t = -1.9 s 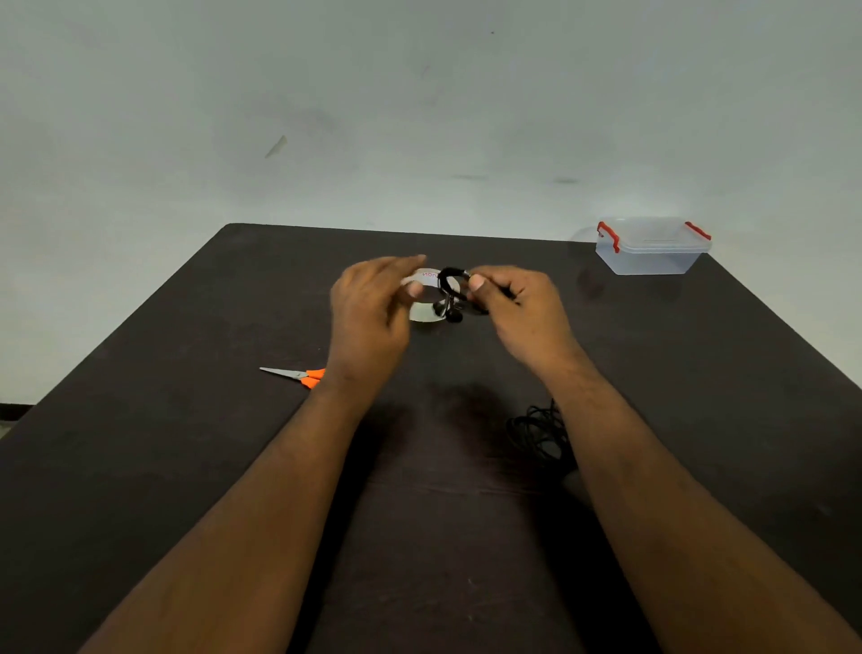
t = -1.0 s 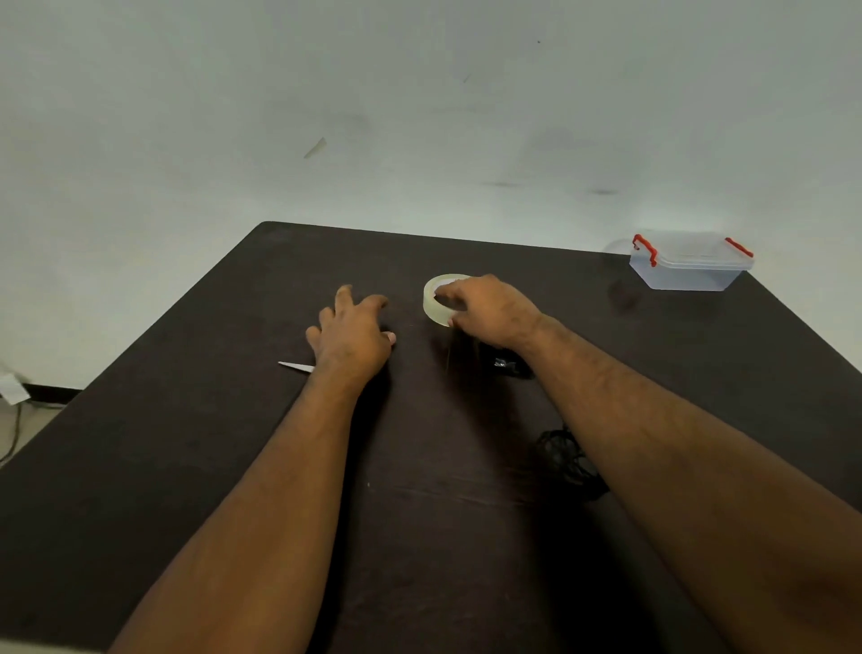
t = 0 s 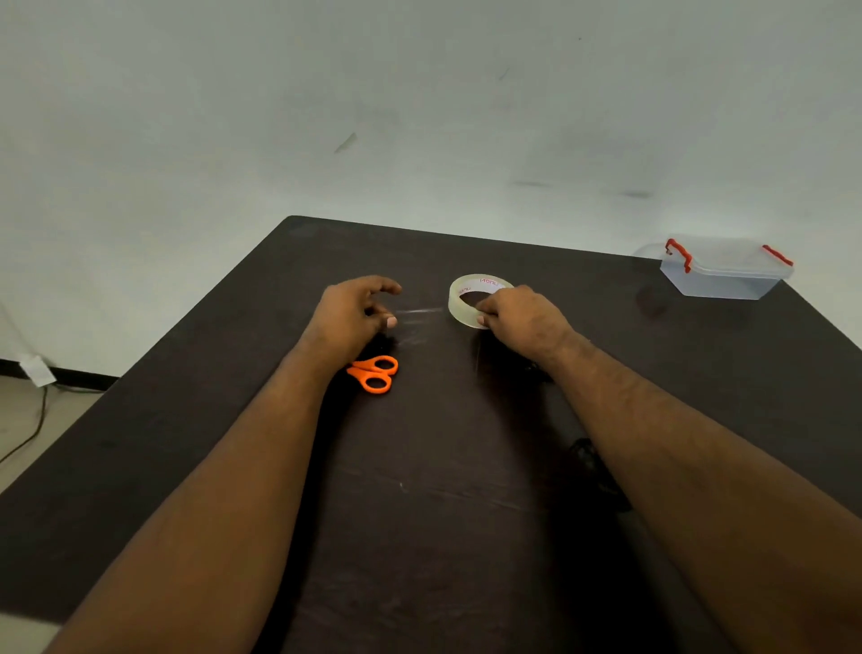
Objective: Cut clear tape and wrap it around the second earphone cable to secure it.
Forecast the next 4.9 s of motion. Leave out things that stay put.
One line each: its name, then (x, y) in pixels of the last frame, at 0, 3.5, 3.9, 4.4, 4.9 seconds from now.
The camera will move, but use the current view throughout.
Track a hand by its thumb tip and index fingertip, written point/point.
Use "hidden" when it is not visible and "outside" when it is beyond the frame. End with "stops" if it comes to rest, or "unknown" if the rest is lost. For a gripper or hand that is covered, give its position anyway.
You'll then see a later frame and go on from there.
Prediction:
orange-handled scissors: (356, 371) (416, 294) (433, 338) (424, 369) (424, 369)
strip of clear tape: (420, 313) (344, 277) (357, 288) (407, 298) (452, 330)
left hand: (391, 321)/(397, 290) (319, 290)/(320, 286) (333, 296)/(334, 291) (381, 303)/(382, 295) (441, 336)/(444, 324)
right hand: (482, 313)/(474, 311) (427, 288)/(428, 280) (454, 336)/(457, 331) (435, 336)/(451, 335) (458, 331)/(462, 332)

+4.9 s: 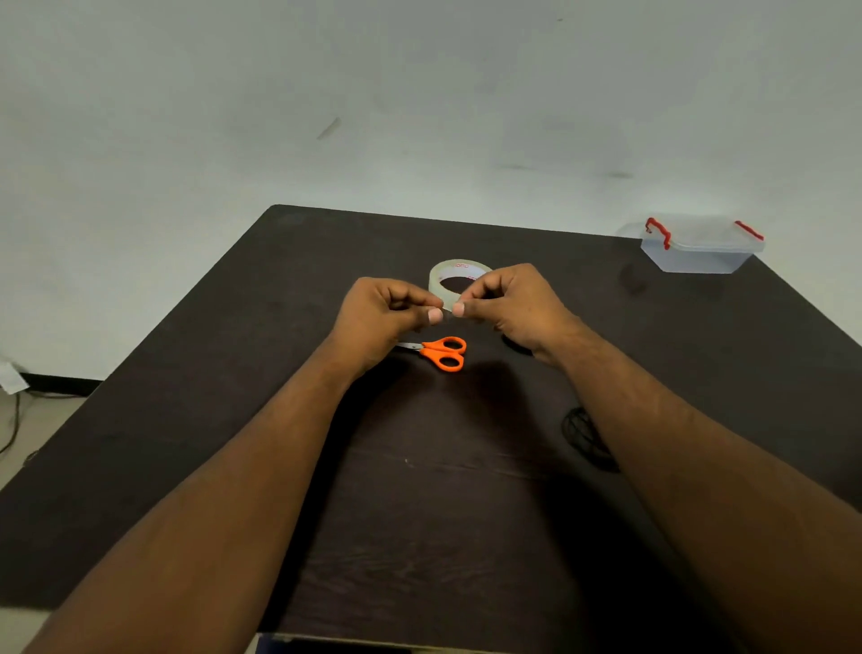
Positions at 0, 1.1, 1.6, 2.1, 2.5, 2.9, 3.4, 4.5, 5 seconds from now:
coiled black earphones: (589, 437) (589, 437) (609, 431) (608, 428) (533, 296) (506, 299) (519, 306) (524, 334) (515, 329)
strip of clear tape: (447, 310) (634, 331) (631, 335) (630, 337) (624, 319) (531, 290) hidden (542, 334) (528, 292)
left hand: (437, 317)/(439, 305) (605, 457)/(602, 434) (616, 449)/(614, 442) (613, 444)/(605, 443) (537, 291)/(545, 293) (515, 288)/(520, 282) (523, 301)/(498, 259) (520, 325)/(526, 298) (505, 300)/(511, 283)
right hand: (453, 311)/(457, 311) (640, 331)/(644, 335) (633, 335)/(640, 337) (632, 336)/(638, 341) (626, 316)/(632, 323) (530, 289)/(537, 292) (528, 298)/(552, 307) (531, 308)/(534, 309) (560, 305)/(554, 291)

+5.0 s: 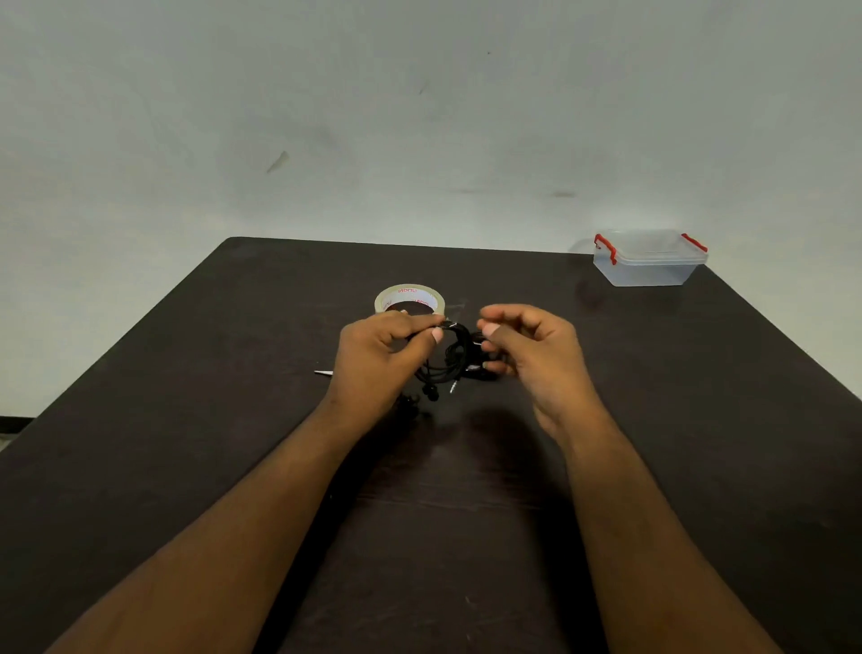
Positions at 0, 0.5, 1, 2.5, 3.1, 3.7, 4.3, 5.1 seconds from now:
coiled black earphones: (451, 353) (452, 367) (445, 366) (442, 378) (444, 381) (453, 368) (462, 365) (455, 364)
strip of clear tape: (454, 317) (461, 317) (444, 318) hidden hidden hidden (461, 360) (446, 359)
left hand: (431, 326)/(436, 308) (448, 349)/(456, 321) (445, 333)/(450, 323) (440, 345)/(448, 342) (446, 342)/(446, 350) (444, 356)/(458, 331) (453, 353)/(458, 334) (440, 349)/(444, 336)
right hand: (486, 329)/(480, 314) (465, 337)/(476, 314) (454, 348)/(477, 323) (450, 365)/(435, 367) (444, 360)/(452, 342) (458, 346)/(467, 343) (465, 351)/(486, 344) (450, 370)/(461, 363)

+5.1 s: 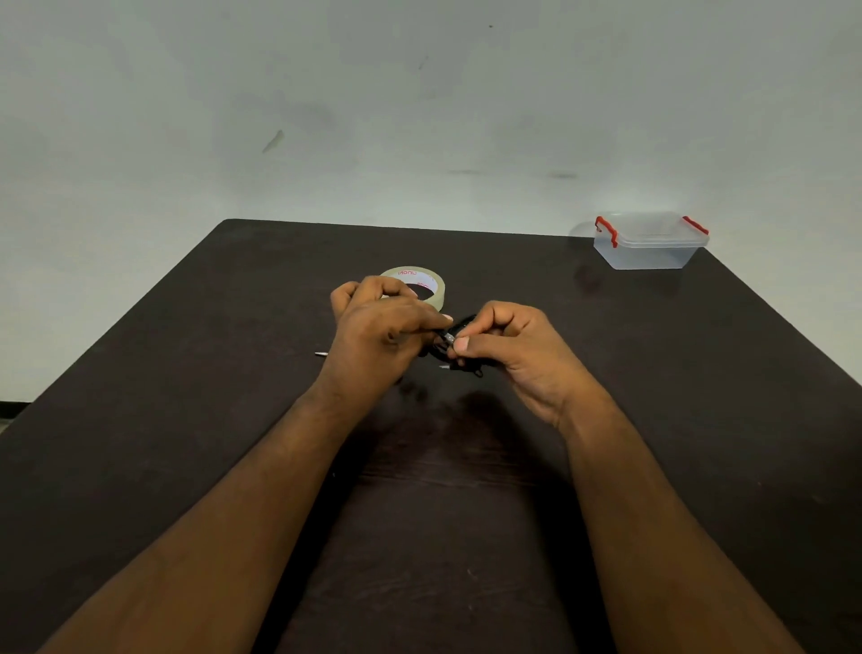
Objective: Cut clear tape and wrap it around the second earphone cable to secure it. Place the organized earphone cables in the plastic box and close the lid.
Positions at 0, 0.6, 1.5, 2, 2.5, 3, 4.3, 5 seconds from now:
coiled black earphones: (457, 344) (456, 377) (474, 391) stops
clear plastic box with red latches: (649, 249) (649, 249) (649, 249) (649, 249) (644, 245) (628, 286) (531, 501) (531, 488)
clear plastic lid: (652, 228) (652, 228) (652, 228) (652, 228) (653, 224) (643, 258) (555, 498) (621, 363)
left hand: (442, 328)/(446, 316) (447, 405)/(453, 392) (469, 323)/(470, 323) (592, 301)/(575, 255) (580, 300)/(565, 272) (562, 249)/(562, 266) (436, 491)/(448, 422) (539, 353)/(522, 365)
right hand: (452, 350)/(463, 342) (466, 399)/(457, 395) (486, 407)/(499, 384) (610, 300)/(607, 282) (622, 255)/(617, 217) (602, 287)/(592, 247) (597, 546)/(559, 441) (662, 322)/(669, 352)

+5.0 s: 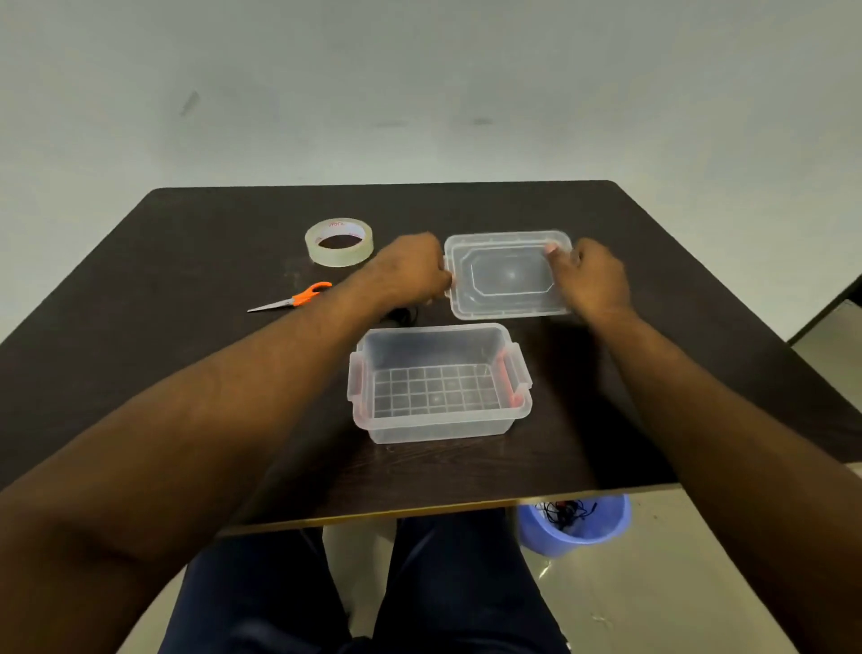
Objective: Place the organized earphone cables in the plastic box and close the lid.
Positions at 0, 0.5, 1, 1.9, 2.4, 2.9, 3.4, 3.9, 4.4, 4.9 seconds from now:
coiled black earphones: (410, 274) (410, 274) (397, 272) (468, 282) (486, 298) (464, 332) (457, 377) stops
coiled black earphones: (400, 317) (400, 317) (392, 307) (431, 336) (412, 346) (400, 383) (400, 376) stops
clear plastic lid: (509, 274) (496, 302) (496, 302) (496, 302) (496, 302) (496, 302) (496, 302) (498, 298) (421, 289) (440, 363)
left hand: (447, 276)/(434, 289) (393, 322)/(393, 318) (381, 318)/(382, 314) (411, 304)/(418, 302) (397, 301)/(409, 304) (411, 347)/(424, 347) (418, 337)/(431, 330) (381, 295)/(390, 289) (330, 252)/(354, 263) (362, 324)/(352, 346)
right hand: (550, 240)/(562, 268) (463, 266)/(461, 266) (402, 285)/(401, 281) (496, 260)/(477, 265) (520, 273)/(501, 274) (489, 295)/(470, 302) (446, 338)/(441, 330) (507, 325)/(506, 318) (444, 207)/(450, 233) (428, 301)/(433, 312)

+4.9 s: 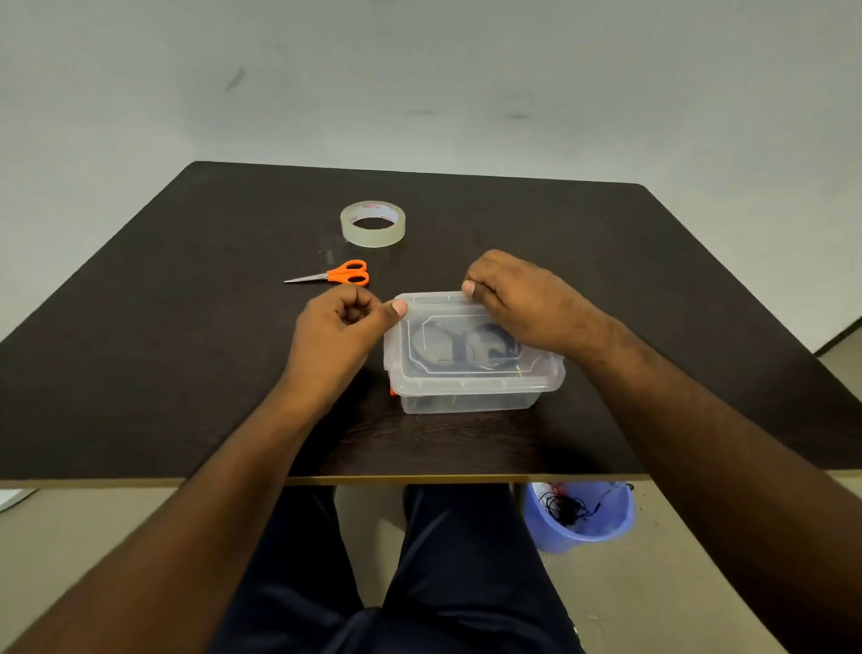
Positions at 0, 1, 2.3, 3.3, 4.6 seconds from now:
roll of clear tape: (373, 224) (373, 224) (373, 224) (373, 224) (408, 202)
clear plastic box with red latches: (471, 367) (469, 369) (572, 212) (603, 178) (611, 182)
clear plastic lid: (473, 341) (471, 346) (577, 187) (607, 158) (614, 163)
left hand: (403, 298)/(390, 319) (403, 307)/(385, 330) (560, 206)/(553, 183) (554, 215)/(546, 192) (365, 280)/(342, 276)
right hand: (464, 281)/(467, 294) (460, 295)/(526, 321) (622, 187)/(626, 179) (634, 163)/(622, 151) (409, 225)/(404, 219)

